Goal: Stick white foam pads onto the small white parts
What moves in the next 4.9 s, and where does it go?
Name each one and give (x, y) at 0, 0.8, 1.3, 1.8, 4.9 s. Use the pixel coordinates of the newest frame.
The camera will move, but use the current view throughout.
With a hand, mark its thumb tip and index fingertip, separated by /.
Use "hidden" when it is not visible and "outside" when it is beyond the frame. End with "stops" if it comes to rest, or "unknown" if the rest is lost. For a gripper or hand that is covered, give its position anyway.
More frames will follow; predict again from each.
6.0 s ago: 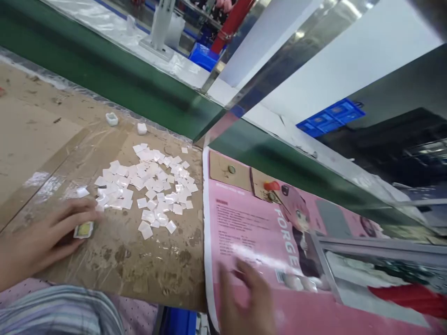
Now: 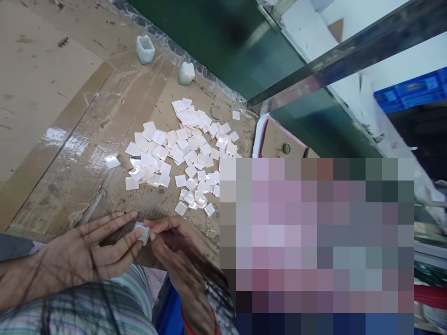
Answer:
small white part: (142, 233) (141, 232) (141, 235) (141, 235) outside
left hand: (119, 252)/(137, 249) (115, 258)/(138, 247) (115, 262)/(138, 247) unknown
right hand: (147, 235)/(151, 235) (141, 244)/(148, 229) (142, 239)/(149, 233) (146, 230)/(147, 231) unknown

